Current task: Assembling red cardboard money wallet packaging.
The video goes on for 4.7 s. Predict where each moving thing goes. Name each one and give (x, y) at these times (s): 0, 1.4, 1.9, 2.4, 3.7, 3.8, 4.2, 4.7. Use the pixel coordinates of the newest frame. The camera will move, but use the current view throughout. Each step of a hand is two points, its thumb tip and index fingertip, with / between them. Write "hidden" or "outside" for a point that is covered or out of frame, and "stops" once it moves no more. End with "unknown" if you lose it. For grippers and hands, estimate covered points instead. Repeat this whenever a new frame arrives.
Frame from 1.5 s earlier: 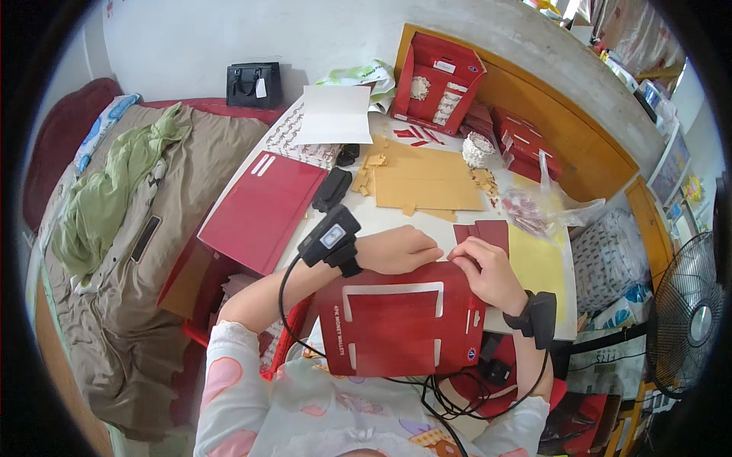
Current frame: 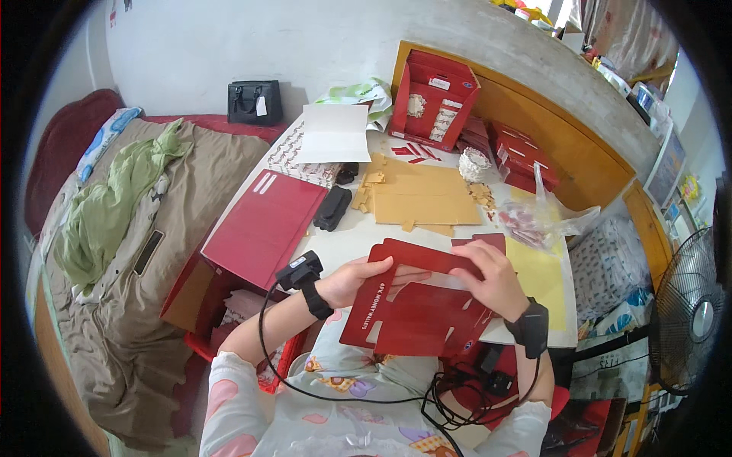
red cardboard money wallet package: (419, 302) (424, 302) (417, 303) (410, 288) (422, 297) (424, 298) (427, 287) (426, 284)
left hand: (392, 257)/(418, 257) (401, 245)/(399, 235) (403, 247)/(399, 248) (381, 237)/(381, 238) (372, 276)/(381, 260) (373, 277)/(381, 262) (380, 266)/(385, 251) (403, 256)/(404, 239)
right hand: (455, 269)/(458, 253) (432, 256)/(432, 246) (435, 262)/(433, 250) (475, 269)/(485, 247) (493, 304)/(457, 279) (491, 303)/(457, 280) (483, 267)/(473, 258) (471, 253)/(462, 250)

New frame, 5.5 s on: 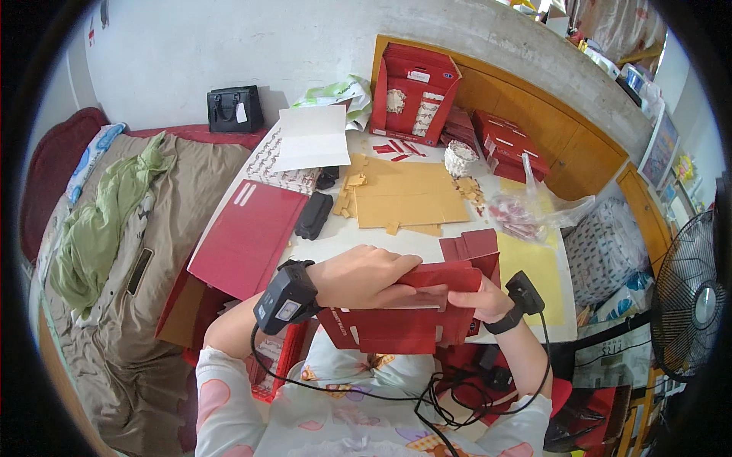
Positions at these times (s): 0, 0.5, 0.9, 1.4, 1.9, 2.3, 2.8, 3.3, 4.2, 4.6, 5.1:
red cardboard money wallet package: (400, 313) (396, 313) (395, 316) (388, 335) (394, 341) (407, 334) (405, 321) (411, 212) (406, 204) (396, 221) (392, 245)
left hand: (410, 291)/(411, 266) (407, 281)/(397, 274) (405, 272)/(402, 269) (409, 284)/(390, 289) (395, 291)/(374, 289) (361, 290)/(342, 292) (361, 265)/(346, 275) (333, 224)/(372, 199) (398, 231)/(416, 193) (411, 258)/(433, 220) (432, 293)/(446, 249)
right hand: (449, 301)/(426, 276) (448, 272)/(438, 264) (454, 259)/(461, 249) (435, 280)/(437, 280) (441, 285)/(445, 284) (456, 281)/(458, 280) (463, 270)/(461, 270) (484, 238)/(480, 231) (461, 265)/(486, 234) (443, 281)/(447, 266) (436, 292)/(444, 284)

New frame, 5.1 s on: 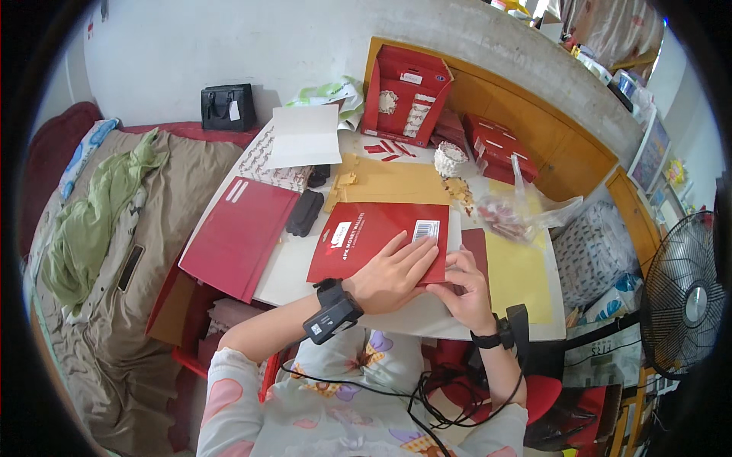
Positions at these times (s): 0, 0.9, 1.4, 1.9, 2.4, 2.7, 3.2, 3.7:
red cardboard money wallet package: (382, 242) (377, 244) (373, 262) (410, 266) (424, 221) (402, 219) (394, 251) (389, 262)
left hand: (422, 291)/(435, 247) (417, 286)/(425, 263) (362, 293)/(372, 274) (335, 271)/(340, 232) (336, 233)/(311, 200) (347, 235)/(355, 218) (343, 234)/(351, 219) (333, 229)/(349, 225)
right hand: (425, 290)/(434, 281) (432, 284)/(433, 285) (452, 304)/(449, 304) (482, 292)/(484, 291) (512, 238)/(512, 236) (487, 249)/(483, 248) (450, 257)/(452, 241) (452, 261)/(445, 260)

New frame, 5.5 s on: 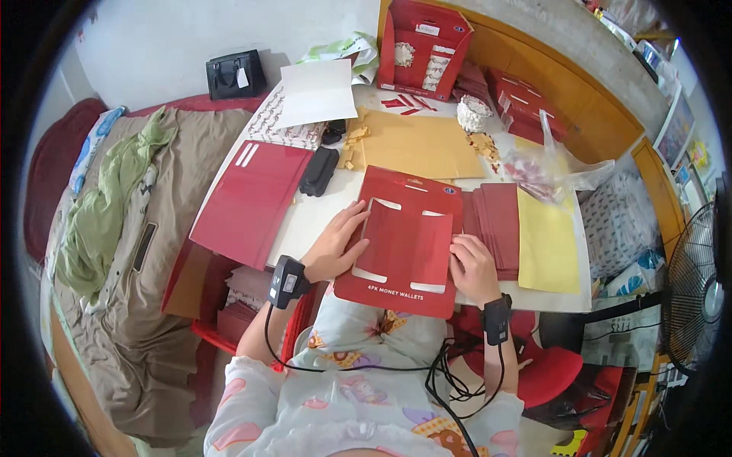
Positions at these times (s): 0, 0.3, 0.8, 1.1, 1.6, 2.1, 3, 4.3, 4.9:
red cardboard money wallet package: (403, 242) (401, 242) (401, 241) (400, 241) (401, 242) (401, 242) (405, 243) (414, 222) (416, 220)
left hand: (362, 242)/(367, 212) (359, 242)/(364, 216) (357, 240)/(363, 218) (356, 241)/(361, 221) (358, 239)/(362, 220) (359, 239)/(364, 220) (350, 254)/(357, 237) (400, 266)/(429, 249) (389, 271)/(421, 245)
right hand: (453, 256)/(453, 247) (449, 257)/(451, 247) (449, 257)/(451, 245) (447, 257)/(449, 245) (448, 256)/(451, 245) (449, 256)/(452, 245) (463, 289)/(461, 273) (460, 283)/(451, 264) (466, 280)/(461, 262)

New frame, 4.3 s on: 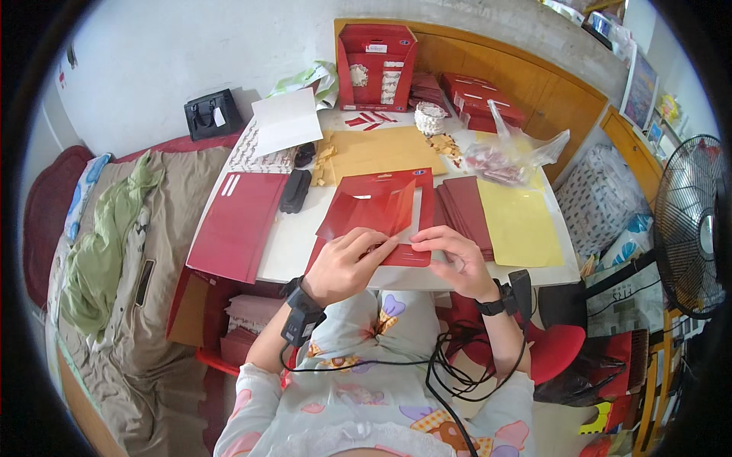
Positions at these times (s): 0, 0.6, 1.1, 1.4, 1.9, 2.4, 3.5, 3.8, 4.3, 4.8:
red cardboard money wallet package: (377, 217) (380, 216) (389, 213) (394, 208) (396, 207) (395, 209) (397, 213) (403, 218) (397, 229) (402, 233)
left hand: (372, 259)/(394, 239) (364, 266)/(386, 236) (339, 243)/(334, 226) (360, 245)/(355, 224) (358, 247)/(364, 229) (356, 249)/(359, 238) (359, 260)/(363, 239) (379, 278)/(377, 242) (372, 296)/(373, 272) (379, 304)/(379, 276)
right hand: (430, 266)/(417, 249) (438, 264)/(428, 247) (450, 249)/(451, 233) (424, 241)/(417, 228) (418, 236)/(411, 225) (417, 241)/(407, 231) (414, 252)/(403, 240) (411, 262)/(400, 251) (420, 282)/(413, 274) (411, 297)/(408, 292)

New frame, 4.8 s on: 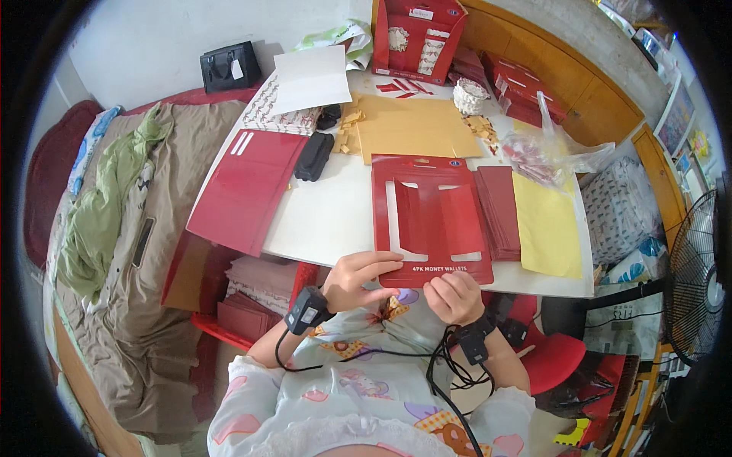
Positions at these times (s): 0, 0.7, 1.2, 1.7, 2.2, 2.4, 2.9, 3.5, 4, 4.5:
red cardboard money wallet package: (430, 219) (444, 210) (449, 212) (433, 216) (429, 215) (430, 213) (430, 213) (425, 212) stops
left hand: (394, 294)/(399, 264) (402, 264)/(422, 242) (419, 265)/(425, 239) (407, 271)/(416, 247) (402, 269)/(413, 249) (403, 267)/(412, 254) (381, 256)/(390, 242) (365, 254)/(378, 244) (369, 254)/(378, 242) (379, 263)/(385, 250)
right hand: (429, 290)/(428, 285) (435, 268)/(434, 268) (434, 263)/(439, 259) (460, 276)/(460, 240) (453, 271)/(455, 243) (454, 263)/(458, 244) (474, 270)/(478, 249) (468, 268)/(470, 247) (462, 264)/(465, 248) (454, 266)/(456, 253)

